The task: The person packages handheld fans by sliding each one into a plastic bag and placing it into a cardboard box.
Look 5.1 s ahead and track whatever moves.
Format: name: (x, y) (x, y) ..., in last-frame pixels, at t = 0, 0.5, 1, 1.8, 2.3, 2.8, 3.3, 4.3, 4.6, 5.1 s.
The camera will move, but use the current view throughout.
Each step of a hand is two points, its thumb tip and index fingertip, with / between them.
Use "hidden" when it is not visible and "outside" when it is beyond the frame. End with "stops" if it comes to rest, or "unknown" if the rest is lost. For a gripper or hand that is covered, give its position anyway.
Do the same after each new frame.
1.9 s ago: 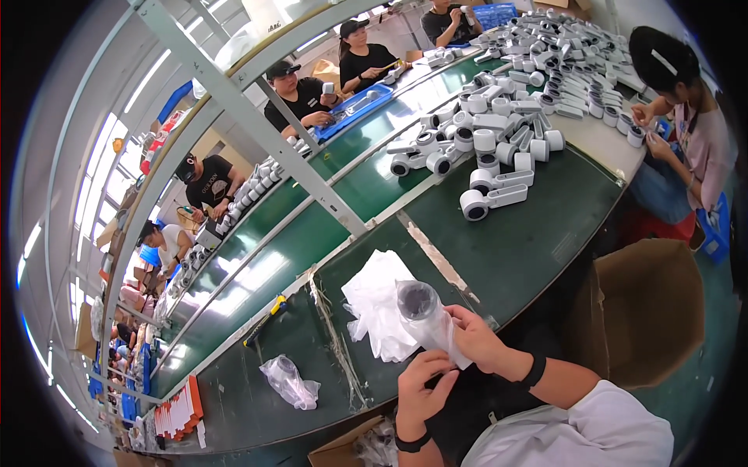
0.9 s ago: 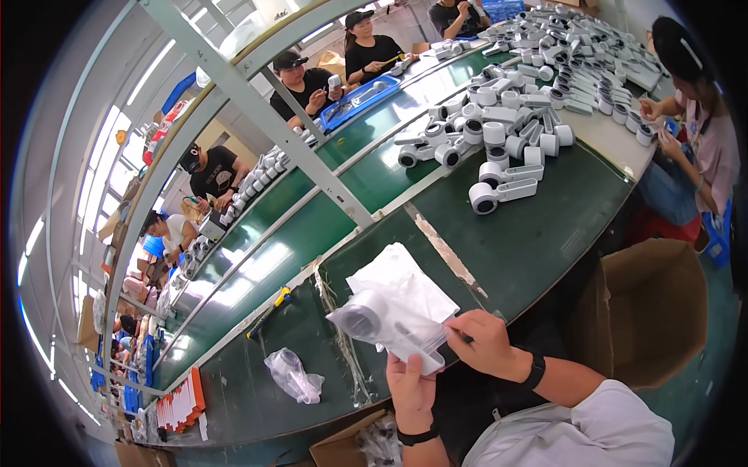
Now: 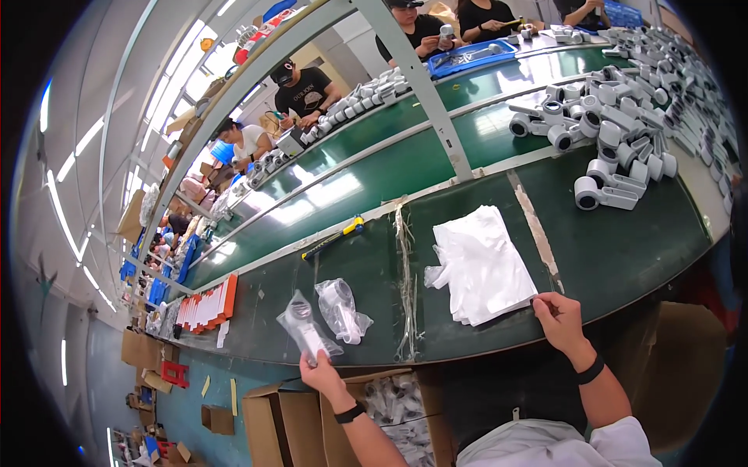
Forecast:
white handheld fan in clear bag: (305, 328) (331, 311) (340, 311) stops
white handheld fan: (602, 196) (602, 196) (597, 202) (545, 263) (542, 265) (544, 267) stops
left hand: (319, 350)/(308, 348) (330, 346)/(314, 341) (473, 309)/(471, 297) (484, 308)/(478, 298) (481, 303)/(476, 295) unknown
right hand: (537, 302)/(535, 300) (552, 288)/(552, 284) (610, 217)/(610, 197) (537, 286)/(542, 268) (535, 290)/(541, 271) (537, 292)/(542, 272) stops

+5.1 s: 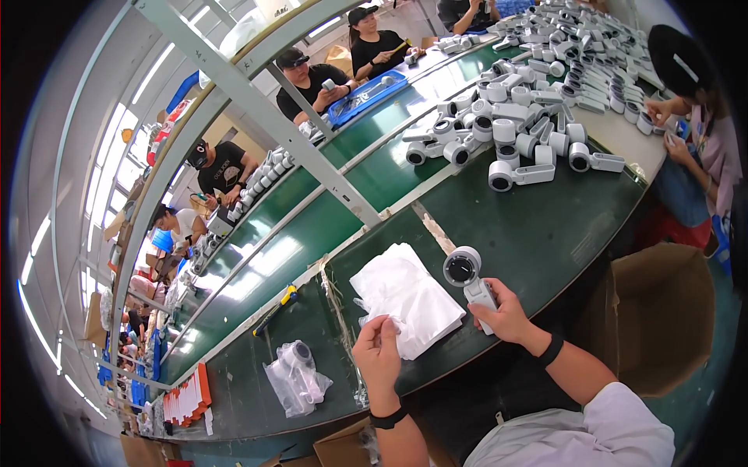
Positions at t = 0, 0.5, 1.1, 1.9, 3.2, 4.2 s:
white handheld fan: (472, 284) (471, 294) (468, 295) (478, 292) (462, 325) (420, 331)
clear plastic bag: (394, 313) (420, 333) (428, 345) (437, 341) (443, 327) (417, 332)
left hand: (388, 320)/(389, 317) (417, 338)/(419, 332) (415, 345)/(416, 342) (417, 347)/(414, 337) (461, 347)/(458, 341) (431, 372)/(441, 346)
right hand: (472, 307)/(474, 288) (458, 338)/(471, 297) (451, 336)/(461, 309) (459, 330)/(469, 305) (471, 347)/(465, 313) (470, 322)/(462, 314)

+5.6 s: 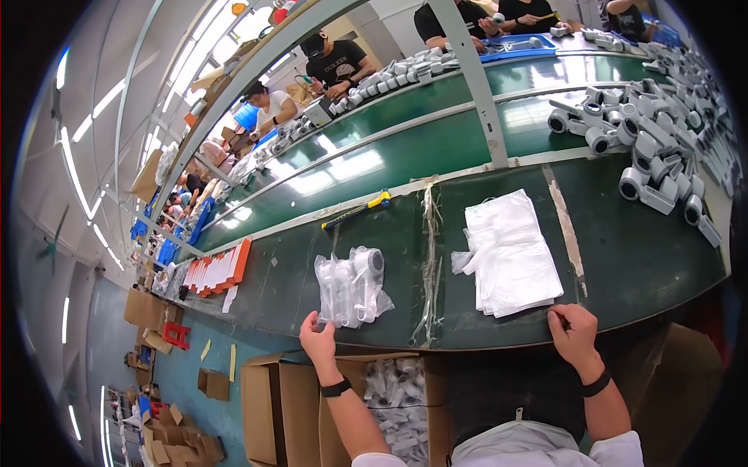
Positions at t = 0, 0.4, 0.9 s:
left hand: (330, 322)/(316, 312) (325, 322)/(316, 312) (307, 320)/(300, 312)

